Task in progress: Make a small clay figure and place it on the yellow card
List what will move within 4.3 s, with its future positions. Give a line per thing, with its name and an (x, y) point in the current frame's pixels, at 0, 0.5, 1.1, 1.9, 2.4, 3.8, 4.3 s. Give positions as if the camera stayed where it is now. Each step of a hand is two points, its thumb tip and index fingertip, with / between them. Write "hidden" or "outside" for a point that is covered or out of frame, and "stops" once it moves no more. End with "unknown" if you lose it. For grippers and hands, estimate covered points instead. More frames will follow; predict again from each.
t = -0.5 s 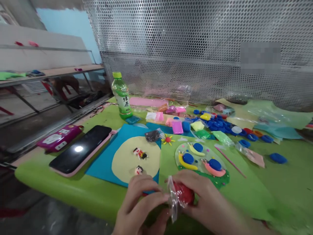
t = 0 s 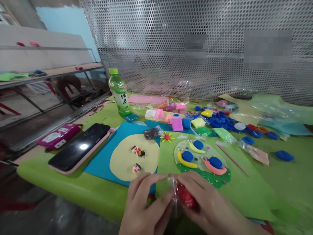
red clay in clear plastic bag: (184, 195) (186, 201) (187, 206) (197, 227) (197, 226) (301, 189) outside
left hand: (160, 196)/(172, 193) (160, 196)/(174, 196) (158, 204)/(169, 206) (167, 210)/(173, 212) (161, 215)/(171, 214) (137, 211)/(139, 218) (121, 211)/(121, 213)
right hand: (184, 201)/(166, 180) (187, 212)/(167, 173) (188, 218)/(167, 176) (192, 219)/(172, 189) (191, 229)/(171, 185) (277, 178)/(291, 161) (200, 181)/(193, 165)

